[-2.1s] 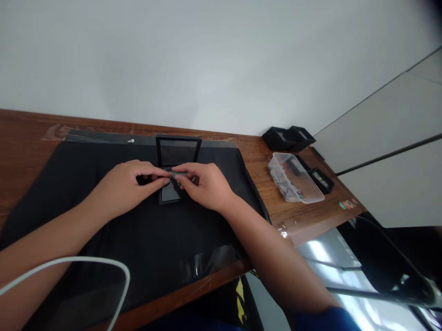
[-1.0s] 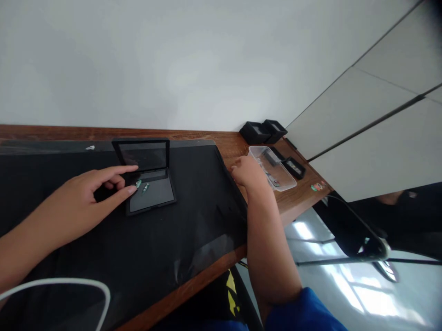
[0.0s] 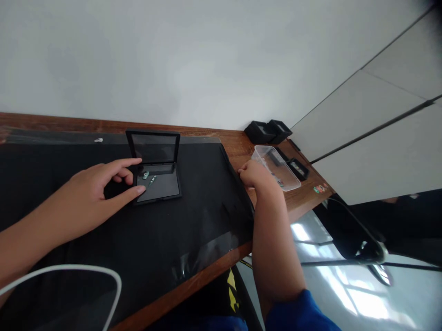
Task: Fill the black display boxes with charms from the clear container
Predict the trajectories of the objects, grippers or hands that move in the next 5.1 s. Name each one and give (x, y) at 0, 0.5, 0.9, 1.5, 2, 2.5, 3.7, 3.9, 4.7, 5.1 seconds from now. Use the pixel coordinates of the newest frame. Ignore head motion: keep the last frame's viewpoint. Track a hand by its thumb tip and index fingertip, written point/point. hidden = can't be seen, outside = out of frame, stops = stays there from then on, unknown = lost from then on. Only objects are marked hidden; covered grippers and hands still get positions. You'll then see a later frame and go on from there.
left hand: (142, 183)/(139, 161) (144, 184)/(139, 164) (143, 184)/(140, 165) (144, 186)/(142, 165) (142, 188)/(141, 168) (140, 190)/(143, 172) (142, 189)/(151, 174) (144, 189)/(153, 176) (146, 191)/(153, 180) (145, 190)/(152, 180)
right hand: (240, 174)/(239, 176) (239, 174)/(239, 173) (238, 171)/(238, 179) (240, 175)/(238, 173) (241, 174)/(238, 169) (242, 170)/(238, 167) (239, 167)/(235, 162) (194, 174)/(196, 168) (178, 179)/(168, 175) (165, 188)/(164, 180)

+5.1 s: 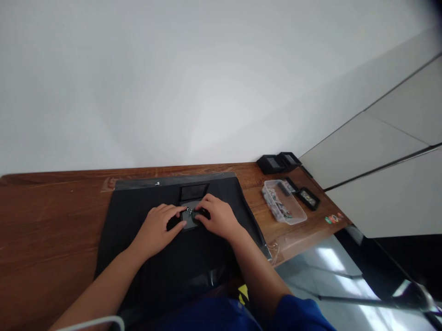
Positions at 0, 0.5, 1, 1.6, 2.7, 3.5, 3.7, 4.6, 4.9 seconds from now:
left hand: (185, 220)/(187, 210) (185, 220)/(188, 210) (184, 221)/(189, 211) (185, 220)/(190, 214) (185, 220)/(189, 211) (185, 220)/(189, 213) (186, 223)/(190, 219) (187, 223)/(192, 214) (184, 219)/(187, 219)
right hand: (197, 218)/(195, 211) (195, 215)/(195, 216) (201, 205)/(197, 208) (196, 210)/(194, 205) (196, 209)/(196, 208) (197, 213)/(194, 207) (196, 213)/(194, 208) (193, 209)/(190, 203) (192, 210)/(190, 202)

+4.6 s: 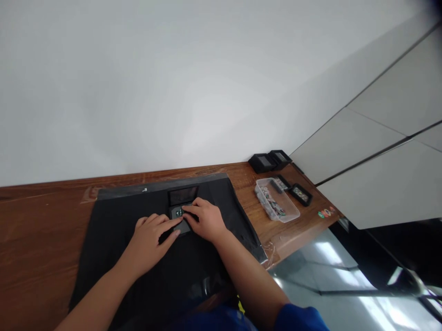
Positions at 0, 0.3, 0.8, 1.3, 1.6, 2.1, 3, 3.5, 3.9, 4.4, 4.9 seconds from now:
pink charm: hidden hidden hidden hidden hidden (268, 196) (207, 218) (207, 217) (200, 211) (187, 212) (186, 213)
left hand: (177, 229)/(183, 220) (174, 226)/(178, 225) (167, 218)/(168, 219) (169, 220)/(168, 220) (169, 221)/(170, 221) (170, 223)/(171, 222) (171, 226)/(173, 222) stops
right hand: (184, 214)/(181, 208) (183, 215)/(181, 207) (281, 186)/(280, 182) (269, 202)/(269, 202) (271, 203)/(272, 205) (266, 196)/(268, 196) (209, 223)/(207, 210) (208, 218)/(208, 215) (203, 207)/(202, 210) (195, 209)/(187, 213) (178, 226)/(187, 212)

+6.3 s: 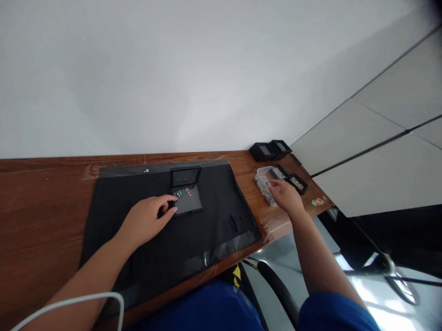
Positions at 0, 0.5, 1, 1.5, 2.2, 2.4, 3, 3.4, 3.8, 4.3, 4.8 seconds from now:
teal charm: hidden hidden (276, 186) (217, 185) (199, 189) (204, 193) (205, 187) (198, 192) (195, 188) (192, 189) hidden
right hand: (271, 185)/(270, 181) (265, 192)/(268, 190) (279, 189)/(276, 185) (218, 186)/(217, 184) (198, 189)/(200, 181) (204, 195)/(202, 182) (208, 195)/(217, 177) (195, 190)/(200, 187) (197, 191)/(196, 188) (193, 188)/(196, 193) (266, 170)/(264, 174)

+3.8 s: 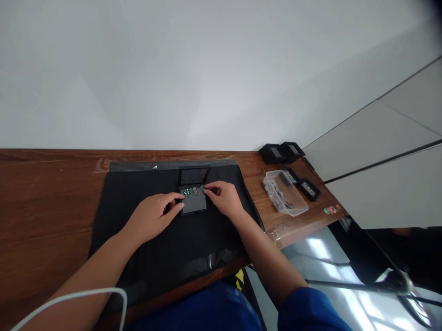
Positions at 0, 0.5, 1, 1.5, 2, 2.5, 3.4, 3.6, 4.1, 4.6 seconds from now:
small clear charm packet: hidden hidden hidden hidden (286, 194) (273, 192) (188, 194) (188, 192) (189, 194) (188, 196)
left hand: (183, 203)/(184, 200) (182, 205)/(184, 200) (183, 205)/(185, 200) (182, 205)/(183, 200) (182, 206)/(184, 200) (185, 208)/(188, 205) (191, 202)/(192, 206) (189, 202)/(190, 201) (180, 197)/(180, 196) (178, 195)/(178, 194)
right hand: (205, 191)/(203, 188) (200, 188)/(203, 192) (278, 173)/(275, 177) (277, 198)/(281, 198) (288, 198)/(288, 198) (273, 185)/(278, 184) (189, 188)/(195, 186) (191, 186)/(197, 185) (192, 194)/(194, 191) (199, 201)/(191, 193)

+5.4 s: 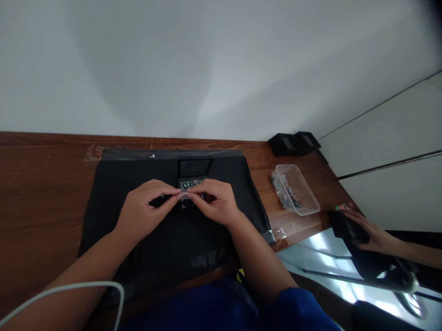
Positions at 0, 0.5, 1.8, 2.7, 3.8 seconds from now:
small clear charm packet: (185, 195) (185, 196) (185, 196) (200, 193) (208, 185)
left hand: (180, 193)/(181, 194) (179, 194)/(180, 196) (179, 197)/(181, 198) (180, 194)/(182, 196) (186, 203)/(193, 205)
right hand: (186, 195)/(184, 195) (185, 196)/(188, 199) (189, 197)/(190, 200) (204, 191)/(204, 196) (209, 186)/(211, 191)

